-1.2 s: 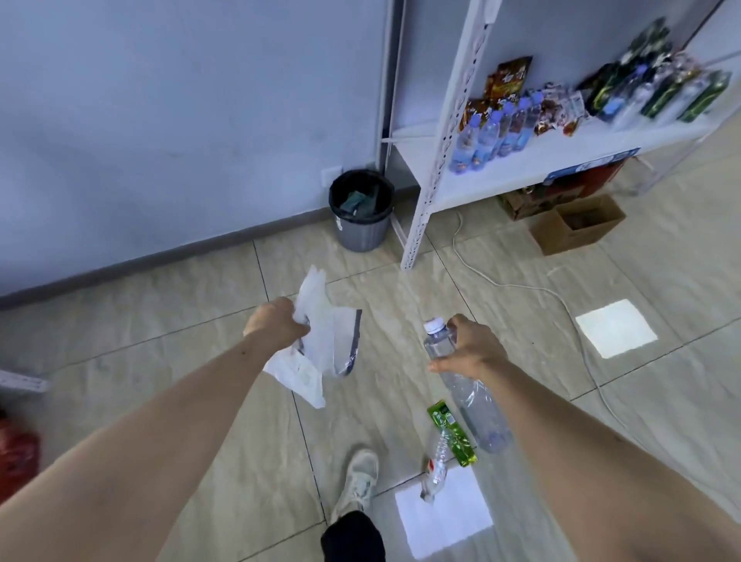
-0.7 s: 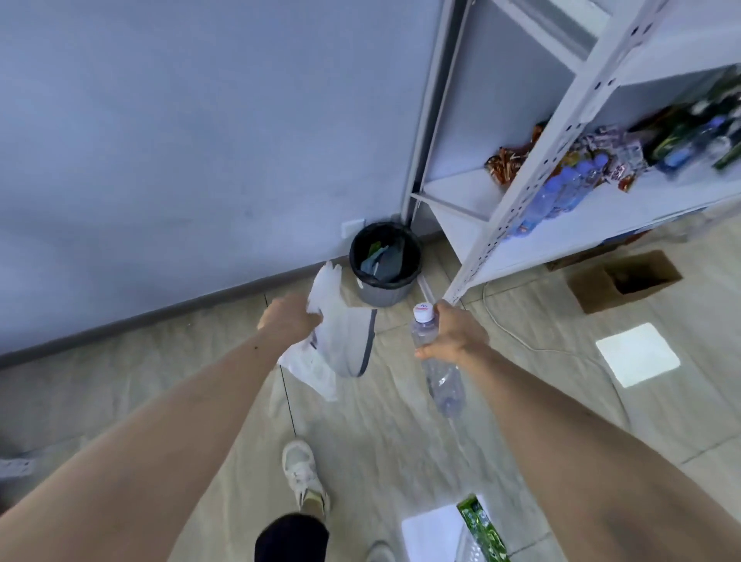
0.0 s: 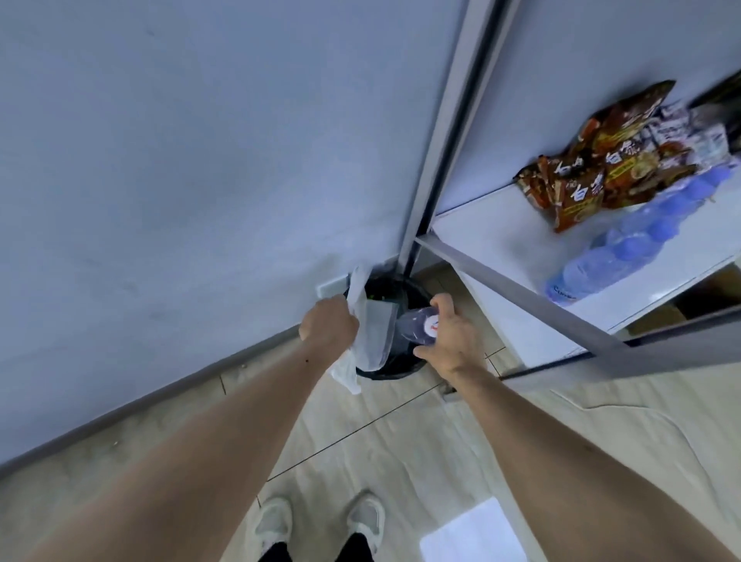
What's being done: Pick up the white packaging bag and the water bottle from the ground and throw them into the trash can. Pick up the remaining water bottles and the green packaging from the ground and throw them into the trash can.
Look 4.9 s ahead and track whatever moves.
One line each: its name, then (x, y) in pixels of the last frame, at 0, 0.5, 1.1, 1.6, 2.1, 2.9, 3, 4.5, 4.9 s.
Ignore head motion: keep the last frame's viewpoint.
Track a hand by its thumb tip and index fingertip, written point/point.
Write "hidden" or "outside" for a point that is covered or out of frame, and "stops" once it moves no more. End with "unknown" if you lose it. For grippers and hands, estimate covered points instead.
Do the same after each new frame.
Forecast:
white packaging bag: (366, 330) (381, 321) (382, 330) stops
clear water bottle with white cap: (418, 327) (395, 361) stops
left hand: (349, 312)/(341, 314) (364, 308)/(361, 304) (502, 527)/(497, 510) outside outside outside outside outside outside
right hand: (418, 351)/(432, 309) (448, 377)/(449, 348) outside outside outside outside outside outside outside

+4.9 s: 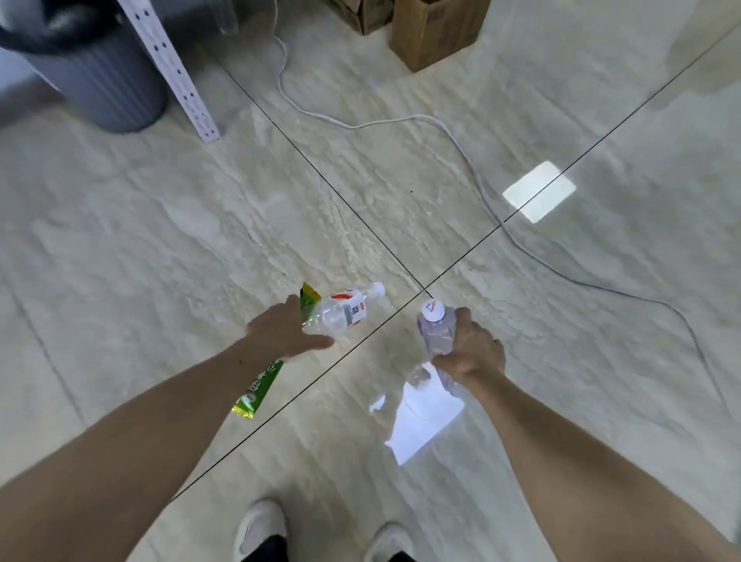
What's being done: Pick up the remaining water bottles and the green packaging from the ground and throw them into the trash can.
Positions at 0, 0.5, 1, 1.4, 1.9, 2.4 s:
green wrapper: (269, 369) outside outside outside outside outside
small bottle with red and white label: (342, 312) outside outside outside outside outside
clear water bottle with white cap: (440, 340) (194, 113) outside outside outside outside
left hand: (334, 339)/(297, 311) outside outside outside outside outside
right hand: (440, 357)/(457, 323) (178, 144)/(233, 73) outside outside outside outside

